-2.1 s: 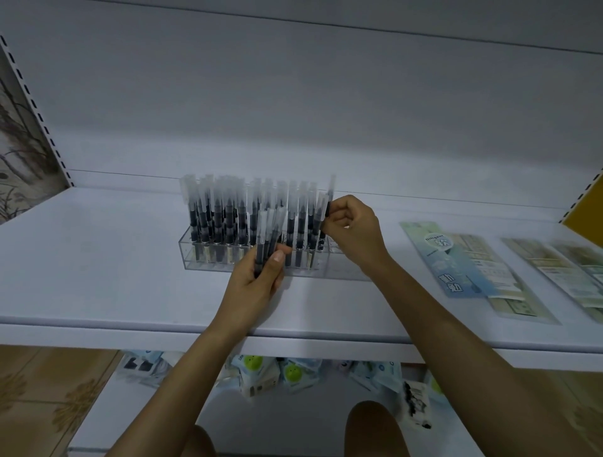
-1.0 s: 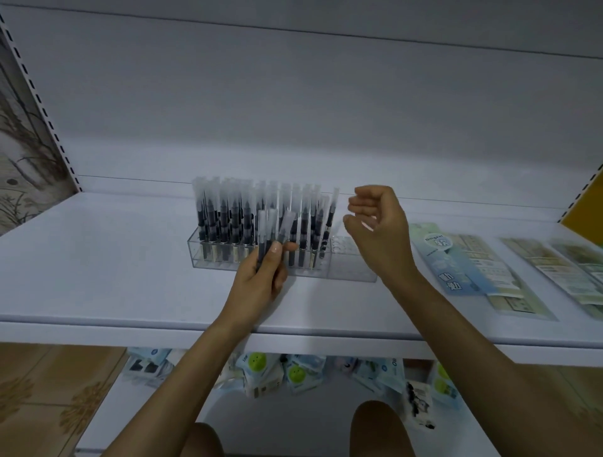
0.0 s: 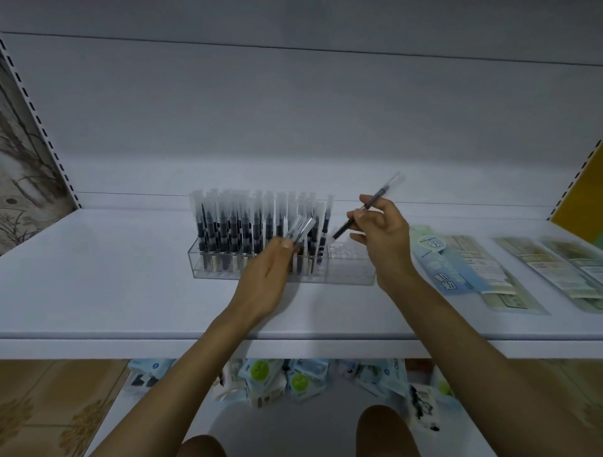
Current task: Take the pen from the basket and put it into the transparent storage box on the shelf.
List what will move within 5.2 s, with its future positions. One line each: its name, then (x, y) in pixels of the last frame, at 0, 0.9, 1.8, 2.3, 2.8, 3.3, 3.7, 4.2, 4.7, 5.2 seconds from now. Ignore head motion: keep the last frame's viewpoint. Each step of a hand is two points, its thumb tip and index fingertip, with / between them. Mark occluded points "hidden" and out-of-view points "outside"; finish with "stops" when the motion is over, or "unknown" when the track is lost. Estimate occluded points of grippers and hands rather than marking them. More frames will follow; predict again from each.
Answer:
small bunch of black pens: (296, 238) (289, 242) (287, 244) (288, 243) (286, 243) (287, 243) (287, 242) (295, 247) (300, 252) hidden
black pen with clear cap: (367, 207) (336, 207) (328, 220) (326, 222) (327, 219) (327, 233) stops
black pen with clear cap: hidden hidden hidden hidden hidden hidden hidden (303, 248) (316, 251) (356, 220)
left hand: (291, 239)/(295, 262) (287, 252)/(290, 267) (285, 252)/(291, 265) (286, 252)/(293, 266) (284, 253)/(287, 266) (285, 251)/(290, 265) (285, 252)/(291, 265) (290, 258)/(300, 267) (299, 263)/(309, 265) (281, 249)/(295, 249)
right hand: (356, 212)/(359, 199) (331, 213)/(331, 191) (319, 234)/(328, 217) (318, 236)/(323, 212) (321, 233)/(321, 217) (324, 229)/(330, 219) (320, 232)/(331, 224) (299, 259)/(301, 253) (307, 259)/(309, 260) (360, 212)/(359, 203)

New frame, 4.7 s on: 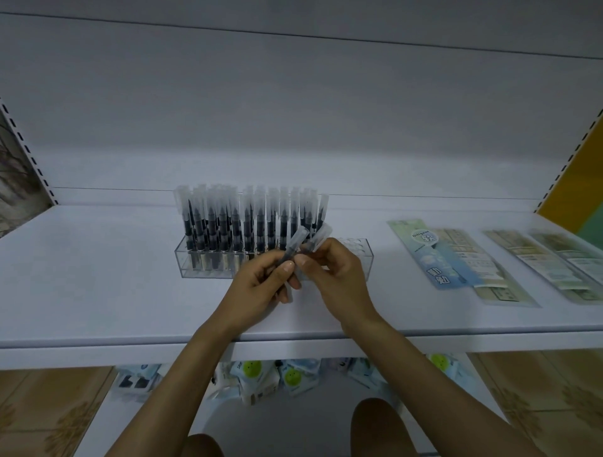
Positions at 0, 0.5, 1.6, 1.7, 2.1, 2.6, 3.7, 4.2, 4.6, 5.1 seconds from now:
black pen with clear cap: (310, 249) (351, 215) (318, 234) (319, 235) (318, 237) (319, 236) hidden hidden hidden hidden
black pen with clear cap: hidden (269, 241) (275, 244) (277, 244) (279, 246) (281, 249) (335, 216) (341, 198) (334, 207) (329, 223)
left hand: (293, 261)/(303, 263) (273, 247)/(288, 246) (273, 249)/(290, 252) (275, 249)/(289, 249) (280, 254)/(291, 250) (285, 257)/(291, 255) (233, 259)/(210, 225) (231, 257)/(195, 232) stops
right hand: (301, 257)/(303, 258) (354, 207)/(354, 198) (314, 233)/(321, 224) (315, 235)/(324, 227) (312, 237)/(325, 232) (327, 239)/(332, 239) (335, 207)/(347, 187) (341, 194)/(351, 165) (334, 205)/(343, 172) (326, 225)/(325, 218)

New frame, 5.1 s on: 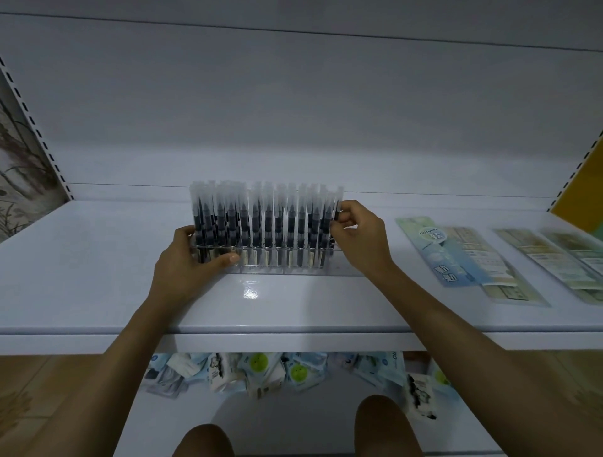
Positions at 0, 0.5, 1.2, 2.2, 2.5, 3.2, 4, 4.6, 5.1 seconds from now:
left hand: (237, 253)/(202, 227) (238, 252)/(205, 226) (238, 251)/(206, 226) outside outside outside outside outside outside
right hand: (333, 221)/(332, 214) (337, 223)/(339, 221) (336, 225)/(337, 222) outside outside outside outside outside outside

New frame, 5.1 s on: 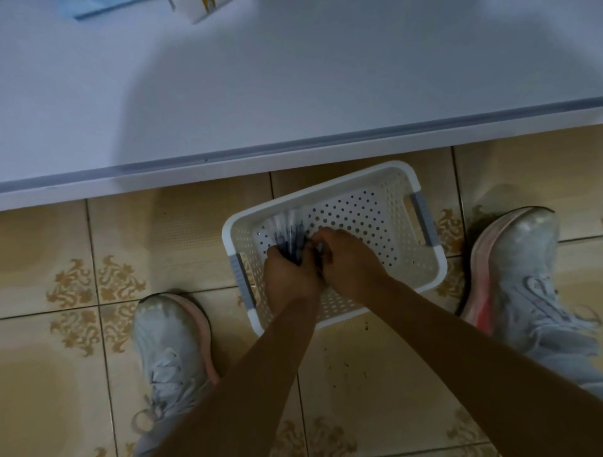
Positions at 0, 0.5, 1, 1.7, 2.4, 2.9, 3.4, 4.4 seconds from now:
large bunch of black pens: (292, 245) (297, 244) (346, 241) hidden hidden hidden hidden hidden
left hand: (308, 241)/(296, 245) (319, 247)/(300, 244) (369, 249)/(369, 262) unknown
right hand: (319, 249)/(310, 241) (324, 261)/(308, 247) (370, 233)/(360, 251) unknown

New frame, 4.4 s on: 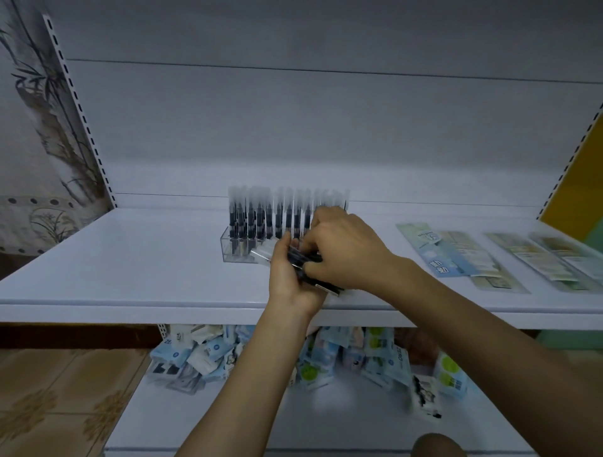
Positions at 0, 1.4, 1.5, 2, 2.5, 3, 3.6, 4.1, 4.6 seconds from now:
large bunch of black pens: (296, 262) (299, 256) (300, 255) (304, 229) (289, 257) stops
black pen with clear cap: hidden (371, 218) (365, 215) (365, 207) (365, 200) (351, 204) (348, 219) (342, 222) (345, 224)
left hand: (293, 230)/(314, 231) (307, 229)/(316, 233) (308, 228)/(315, 236) (320, 216)/(318, 215) (296, 236)/(300, 229) stops
right hand: (303, 256)/(307, 255) (357, 226)/(350, 227) (353, 224)/(345, 224) (361, 209)/(368, 191) (363, 207)/(362, 195) (353, 208)/(351, 197) (349, 226)/(347, 217) (343, 228)/(349, 223) (346, 228)/(349, 223)

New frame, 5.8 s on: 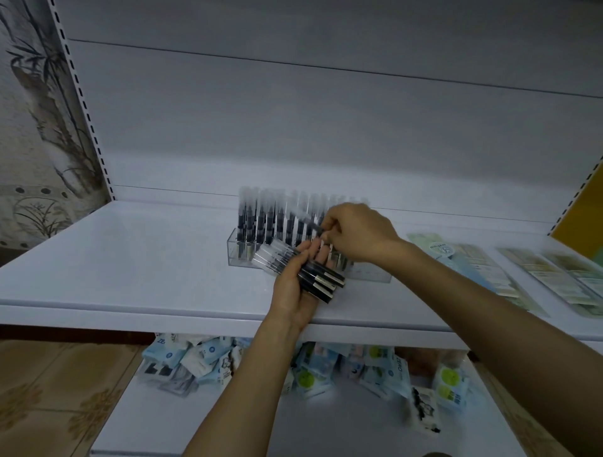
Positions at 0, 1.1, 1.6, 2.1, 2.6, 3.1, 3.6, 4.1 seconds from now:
black pen with clear cap: (318, 229) (371, 225) (368, 230) stops
black pen with clear cap: hidden hidden hidden hidden hidden hidden (307, 258) (319, 229)
left hand: (313, 251)/(317, 240) (307, 244)/(304, 234) (312, 246)/(310, 235) (312, 247)/(313, 236) (313, 247)/(315, 236) (303, 241)/(316, 237) (303, 240)/(318, 245) (309, 243)/(318, 243)
right hand: (326, 230)/(321, 231) (365, 228)/(372, 227) (361, 234)/(368, 232) (354, 238)/(364, 234) (365, 238)/(373, 234) (307, 270)/(309, 254) (318, 263)/(310, 255) (329, 245)/(324, 231)

